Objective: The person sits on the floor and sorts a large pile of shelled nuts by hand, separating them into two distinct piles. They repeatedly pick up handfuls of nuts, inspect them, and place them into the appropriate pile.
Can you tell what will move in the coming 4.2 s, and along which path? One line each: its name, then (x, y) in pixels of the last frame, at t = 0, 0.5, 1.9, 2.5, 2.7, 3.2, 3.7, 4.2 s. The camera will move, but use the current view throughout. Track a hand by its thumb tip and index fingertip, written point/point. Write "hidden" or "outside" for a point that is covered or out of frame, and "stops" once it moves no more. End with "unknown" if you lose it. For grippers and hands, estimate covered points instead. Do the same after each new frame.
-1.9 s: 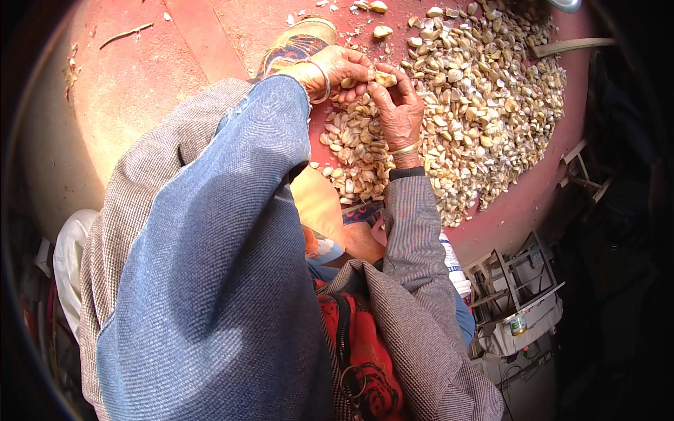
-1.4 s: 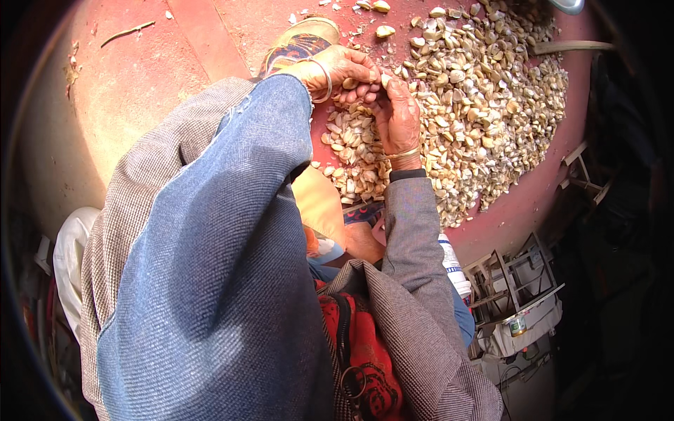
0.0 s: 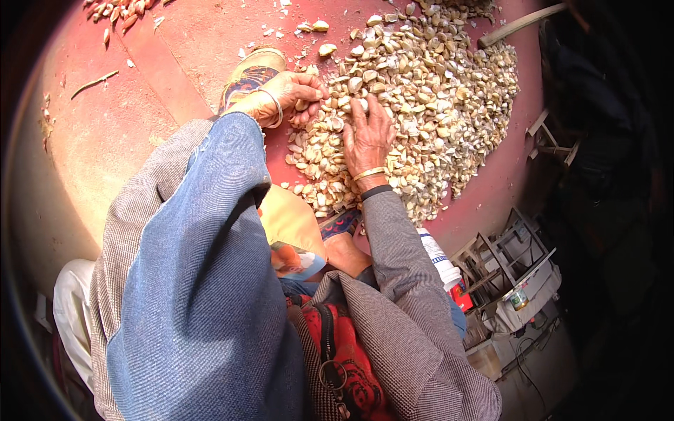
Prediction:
large cream-colored nut: (355, 84) (355, 84) (349, 87) (351, 100) (350, 103) (361, 104) stops
right hand: (349, 126)/(354, 100) (381, 140)/(379, 129) (351, 91)/(349, 79) (349, 110)/(356, 90) (353, 113)/(355, 90) (373, 110)/(360, 89) (377, 102)/(357, 93) (377, 102)/(358, 95)

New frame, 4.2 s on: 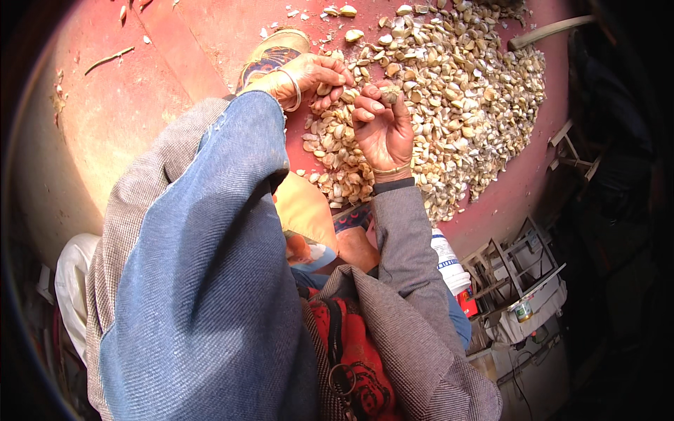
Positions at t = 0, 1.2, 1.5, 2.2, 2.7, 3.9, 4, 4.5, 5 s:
left hand: (345, 79)/(349, 84) (340, 79)/(343, 85) (341, 79)/(342, 86) (342, 81)/(347, 84) (343, 65)/(347, 76) (344, 70)/(346, 79) stops
right hand: (404, 94)/(384, 84) (435, 95)/(440, 84) (379, 116)/(383, 90) (411, 122)/(407, 112) (383, 137)/(382, 133) (381, 143)/(377, 125) (376, 154)/(370, 136) (410, 151)/(406, 146) (432, 118)/(431, 110)

